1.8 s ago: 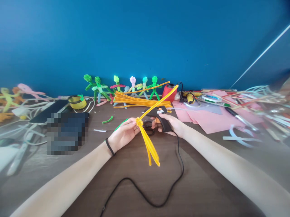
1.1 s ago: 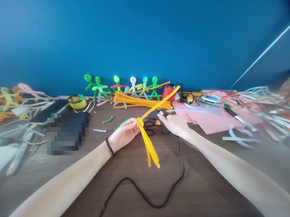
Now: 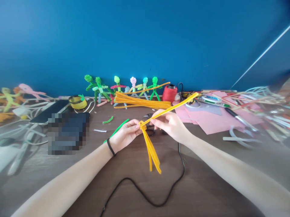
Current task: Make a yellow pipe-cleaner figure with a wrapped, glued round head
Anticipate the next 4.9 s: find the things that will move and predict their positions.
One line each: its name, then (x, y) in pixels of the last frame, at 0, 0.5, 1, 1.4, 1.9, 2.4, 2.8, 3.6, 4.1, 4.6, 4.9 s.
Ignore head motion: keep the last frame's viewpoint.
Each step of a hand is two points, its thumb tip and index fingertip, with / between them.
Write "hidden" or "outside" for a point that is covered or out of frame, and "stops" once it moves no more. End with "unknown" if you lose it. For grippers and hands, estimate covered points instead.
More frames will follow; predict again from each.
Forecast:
yellow pipe-cleaner figure: (144, 130) (145, 132) (143, 133) (144, 136) (145, 137) (145, 138) (146, 140) (147, 136) (148, 132) stops
left hand: (140, 127)/(139, 127) (141, 128)/(140, 128) (140, 130)/(140, 129) (140, 132)/(142, 130) (141, 133)/(142, 131) (142, 134)/(142, 132) (143, 135)/(143, 133) (142, 127)/(143, 126) (144, 126)/(144, 128) (146, 126)/(145, 130) (148, 128)/(146, 130)
right hand: (151, 121)/(152, 122) (154, 123)/(156, 126) (154, 126)/(159, 128) (152, 130)/(148, 131) (151, 131)/(147, 129) (150, 131)/(148, 131) (151, 135)/(150, 133) (151, 131)/(151, 131) (151, 129)/(153, 129) stops

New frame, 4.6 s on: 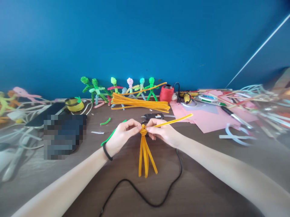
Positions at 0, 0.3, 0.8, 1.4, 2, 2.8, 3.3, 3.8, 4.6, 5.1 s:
yellow pipe-cleaner figure: (143, 134) (144, 135) (144, 135) (140, 130) (132, 127) (132, 128) (134, 129) stops
left hand: (142, 128)/(141, 131) (144, 130)/(142, 131) (143, 130)/(140, 132) (137, 125)/(136, 129) (130, 122)/(131, 123) (130, 122)/(130, 123) (131, 123)/(131, 125) stops
right hand: (147, 130)/(149, 131) (147, 130)/(149, 131) (147, 130)/(148, 132) (154, 119)/(155, 123) (156, 120)/(163, 125) (158, 129)/(149, 125) (154, 126)/(150, 128) stops

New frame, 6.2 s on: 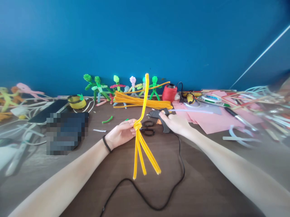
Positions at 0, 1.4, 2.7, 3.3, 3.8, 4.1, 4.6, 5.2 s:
yellow pipe-cleaner figure: (138, 130) (144, 135) (144, 136) (146, 131) stops
left hand: (135, 125)/(132, 126) (142, 129)/(142, 130) (141, 130)/(143, 130) (144, 124)/(143, 126) (147, 129)/(144, 129) (147, 129)/(143, 130) (145, 127)/(143, 129) (144, 127)/(144, 127)
right hand: (161, 113)/(164, 123) (149, 128)/(153, 130) (150, 131)/(148, 131) (150, 126)/(151, 128) (149, 128)/(150, 130) (149, 128)/(150, 130) (151, 126)/(154, 128) (150, 127)/(154, 130)

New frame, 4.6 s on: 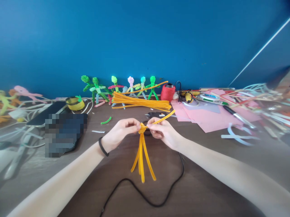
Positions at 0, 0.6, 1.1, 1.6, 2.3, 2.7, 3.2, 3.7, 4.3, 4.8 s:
yellow pipe-cleaner figure: (142, 133) (142, 133) (142, 133) (143, 134) (139, 129) (135, 126) (132, 123) (135, 127) (137, 130) (138, 130)
left hand: (142, 128)/(140, 130) (141, 127)/(141, 128) (140, 127)/(140, 128) (140, 128)/(139, 129) (136, 123)/(135, 126) (130, 119)/(131, 120) (127, 118)/(130, 117) (131, 121)/(132, 122) (134, 124)/(135, 125) (134, 125)/(134, 127)
right hand: (148, 126)/(151, 128) (147, 127)/(151, 130) (150, 126)/(153, 128) (151, 122)/(154, 124) (155, 117)/(156, 120) (157, 120)/(166, 120) (157, 114)/(155, 120) (159, 125)/(152, 124) (155, 123)/(159, 128) (156, 124)/(157, 129)

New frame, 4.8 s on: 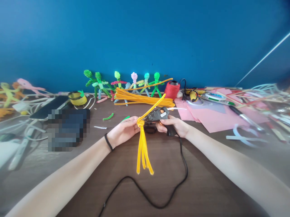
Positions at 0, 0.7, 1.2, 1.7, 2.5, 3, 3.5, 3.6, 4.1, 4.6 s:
yellow pipe-cleaner figure: (142, 127) (142, 127) (142, 127) (142, 127) (141, 127) (141, 127) (144, 130) (145, 132) (145, 133) (146, 136)
left hand: (138, 121)/(138, 123) (139, 121)/(137, 123) (138, 121)/(138, 122) (138, 121)/(137, 122) (138, 122)/(137, 123) (138, 122)/(137, 123) (141, 124)/(141, 126) (142, 125)/(142, 126) (142, 126)/(143, 126) (143, 129)/(144, 130)
right hand: (160, 121)/(161, 127) (161, 121)/(160, 127) (161, 122)/(162, 128) (160, 117)/(157, 119) (165, 109)/(169, 119) (167, 110)/(171, 119) (151, 124)/(149, 122) (150, 125)/(151, 125) (150, 127)/(152, 127) (150, 131)/(148, 129)

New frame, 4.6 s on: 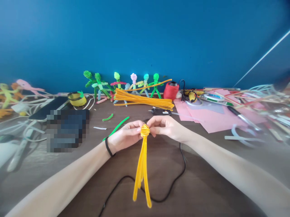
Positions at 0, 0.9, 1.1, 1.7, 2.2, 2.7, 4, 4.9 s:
yellow pipe-cleaner figure: (145, 136) (145, 132) (145, 131) (146, 132) (146, 132) (146, 132) (139, 122) (138, 126)
left hand: (142, 130)/(143, 130) (140, 121)/(141, 120) (140, 119)/(141, 121) (146, 124)/(144, 127) (146, 125)/(144, 127) (148, 127)/(143, 129) (136, 118)/(136, 120) (135, 122)/(135, 123)
right hand: (149, 132)/(148, 129) (149, 129)/(149, 128) (150, 128)/(150, 128) (150, 128)/(149, 128) (150, 128)/(149, 127) (149, 129)/(148, 129) (159, 116)/(170, 121) (164, 124)/(158, 123)

